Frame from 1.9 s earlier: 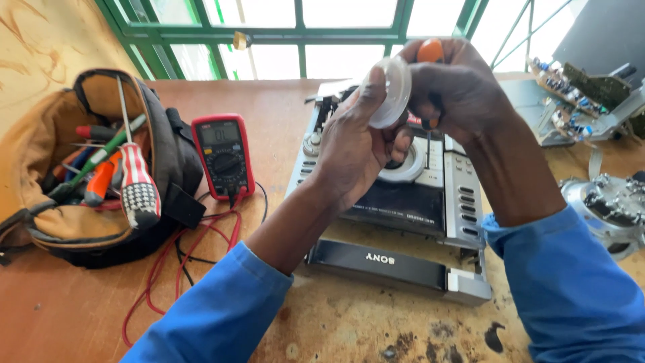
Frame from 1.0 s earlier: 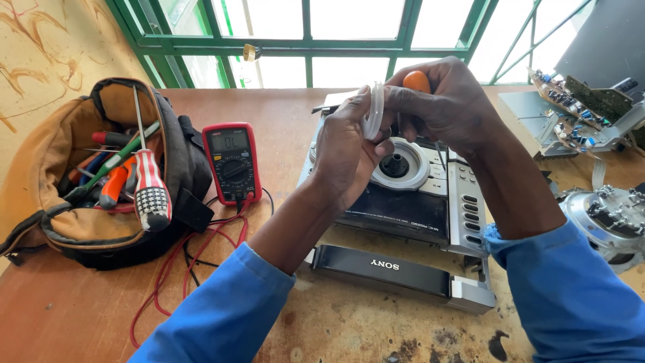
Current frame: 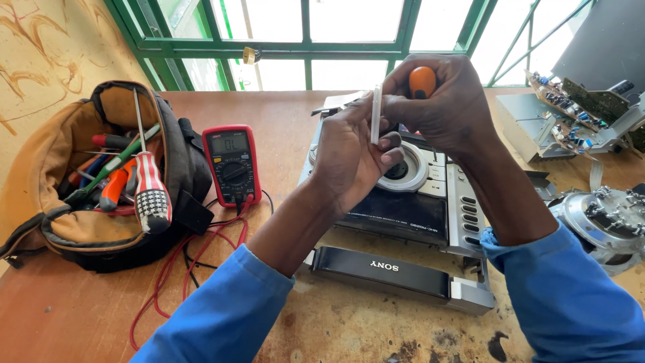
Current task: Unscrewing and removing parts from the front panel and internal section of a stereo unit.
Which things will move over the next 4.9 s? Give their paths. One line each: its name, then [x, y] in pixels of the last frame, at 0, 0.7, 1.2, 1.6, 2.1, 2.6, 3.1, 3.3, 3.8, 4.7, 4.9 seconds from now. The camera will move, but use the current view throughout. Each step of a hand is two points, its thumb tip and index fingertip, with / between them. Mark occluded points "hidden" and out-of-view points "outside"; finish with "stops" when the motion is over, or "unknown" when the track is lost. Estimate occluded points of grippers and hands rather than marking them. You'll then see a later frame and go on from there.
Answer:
translucent white plastic ring: [377, 114] [375, 110] [410, 116] [640, 212] [589, 201] hidden hidden hidden hidden [271, 186] [271, 186]
orange and black screwdriver: [420, 93] [419, 92] [548, 78] outside [640, 173] [457, 120] [404, 149] [396, 149] [406, 133] [506, 82] [606, 92]
Sony stereo front panel: [397, 206] [397, 206] [397, 206] [397, 206] [397, 206] [397, 206] [397, 206] [385, 202] [396, 194] [427, 168] [460, 187]
left hand: [373, 94]/[391, 102] [369, 89]/[389, 94] [401, 108]/[402, 100] [620, 205]/[596, 177] [579, 197]/[562, 187] [297, 128]/[316, 103] [276, 174]/[286, 167] [282, 180]/[289, 159] [309, 155]/[302, 177] [500, 111]/[462, 63] [609, 224]/[566, 112]
right hand: [377, 105]/[385, 100] [374, 98]/[380, 95] [501, 107]/[507, 109] [641, 219]/outside [600, 182]/[605, 181] [419, 139]/[425, 135] [382, 169]/[391, 162] [384, 168]/[393, 161] [397, 154]/[402, 155] [487, 106]/[491, 110] [539, 46]/[560, 59]

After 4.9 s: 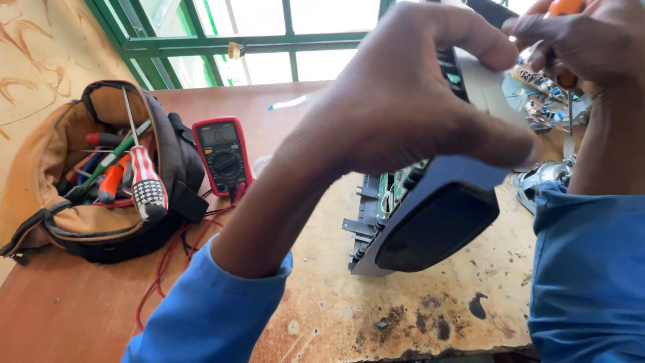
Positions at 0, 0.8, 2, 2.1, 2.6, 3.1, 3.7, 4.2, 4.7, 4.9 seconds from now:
orange and black screwdriver: [566, 61] hidden [553, 129] [531, 127] [494, 128] [457, 139] [428, 115] [418, 134] [411, 133] [406, 133]
Sony stereo front panel: [433, 151] [431, 142] [431, 187] [420, 188] [403, 191] [375, 206] [377, 211] [376, 212] [378, 210] [379, 208]
left hand: [538, 156]/[511, 72] [504, 164]/[495, 98] [562, 304]/[564, 269] [549, 288]/[554, 265] [490, 276]/[497, 222] [401, 225]/[413, 166] [371, 190]/[409, 171] [364, 201]/[402, 179] stops
right hand: [505, 21]/[525, 32] [462, 112]/[461, 111] [502, 132]/[556, 145] [478, 141]/[545, 147] [459, 149]/[505, 157] [423, 155]/[452, 160] [408, 112]/[424, 96] [397, 135]/[418, 109] [388, 137]/[410, 105] [382, 138]/[404, 107]

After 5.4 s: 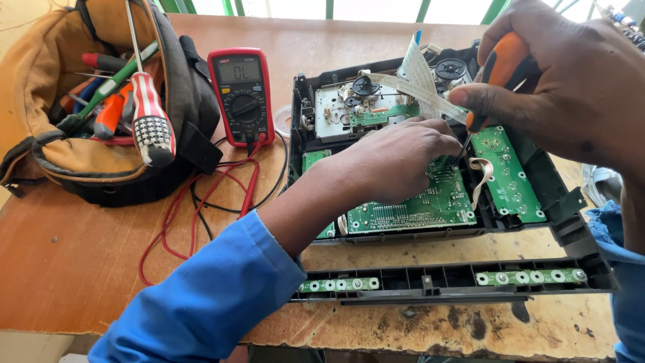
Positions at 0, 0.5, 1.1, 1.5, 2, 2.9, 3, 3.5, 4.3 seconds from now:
orange and black screwdriver: [488, 91] [503, 120] [505, 129] [521, 126] [527, 123] [536, 124] [545, 118] [544, 137] [540, 123]
Sony stereo front panel: [428, 182] [430, 188] [437, 190] [442, 190] [443, 195] [448, 190] stops
left hand: [412, 172]/[462, 154] [416, 167]/[469, 156] [440, 179]/[463, 174] [468, 194]/[464, 174] [453, 186]/[463, 173] [453, 175]/[458, 170] [453, 176]/[458, 171] [463, 181]/[462, 176] [462, 177]/[468, 182]
right hand: [452, 96]/[495, 58] [477, 119]/[499, 104] [497, 138]/[508, 122] [491, 125]/[534, 124] [518, 117]/[534, 117] [536, 143]/[527, 113] [510, 128]/[568, 124] [514, 129]/[573, 154] [529, 146]/[527, 113]

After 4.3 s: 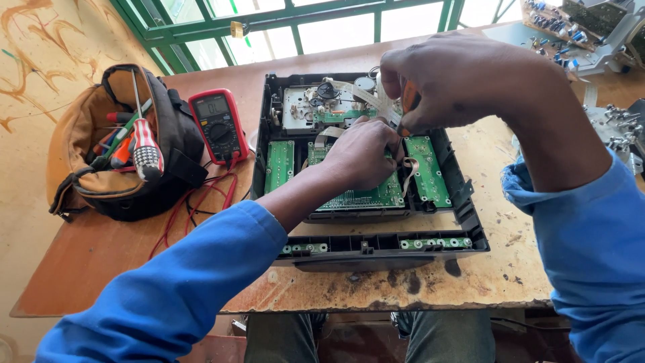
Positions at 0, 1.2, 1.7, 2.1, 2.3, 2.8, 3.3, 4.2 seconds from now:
orange and black screwdriver: [408, 107] [561, 46] [531, 56] [496, 68] [479, 74] [405, 120] [407, 104] [376, 107]
Sony stereo front panel: [363, 173] [363, 173] [363, 173] [363, 173] [363, 173] [366, 172] [363, 137] [364, 139]
left hand: [391, 163]/[397, 166] [458, 110]/[435, 116] [591, 90]/[589, 104] [426, 120]/[433, 115] [392, 210]/[387, 148] [378, 273]/[370, 151] [382, 223]/[364, 130] [373, 221]/[359, 128]
right hand: [401, 125]/[401, 102] [617, 99]/[619, 69] unknown

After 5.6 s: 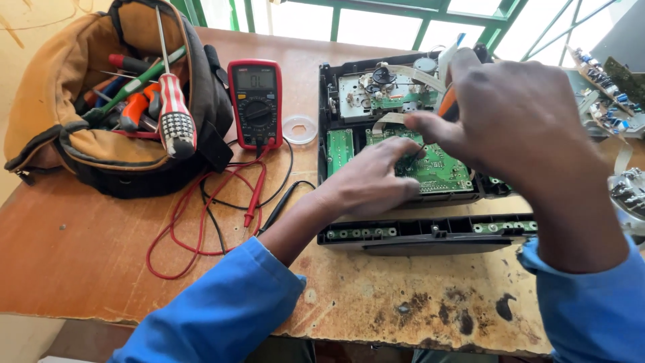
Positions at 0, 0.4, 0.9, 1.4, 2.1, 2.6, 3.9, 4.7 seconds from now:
orange and black screwdriver: [444, 111] [437, 116] [437, 115] [436, 112] [433, 114] [445, 116] [447, 123] [550, 122]
left hand: [418, 185]/[421, 146] [404, 170]/[410, 171] [405, 162]/[409, 163] [399, 163]/[408, 169] [411, 166]/[409, 161] [403, 166]/[410, 167] [405, 166]/[418, 155] [442, 156]/[436, 151]
right hand: [406, 121]/[448, 102] [412, 124]/[440, 113] [401, 128]/[441, 102] [391, 124]/[442, 99] [421, 131]/[434, 97] [430, 133]/[455, 101] [431, 138]/[439, 109] [553, 130]/[583, 127]

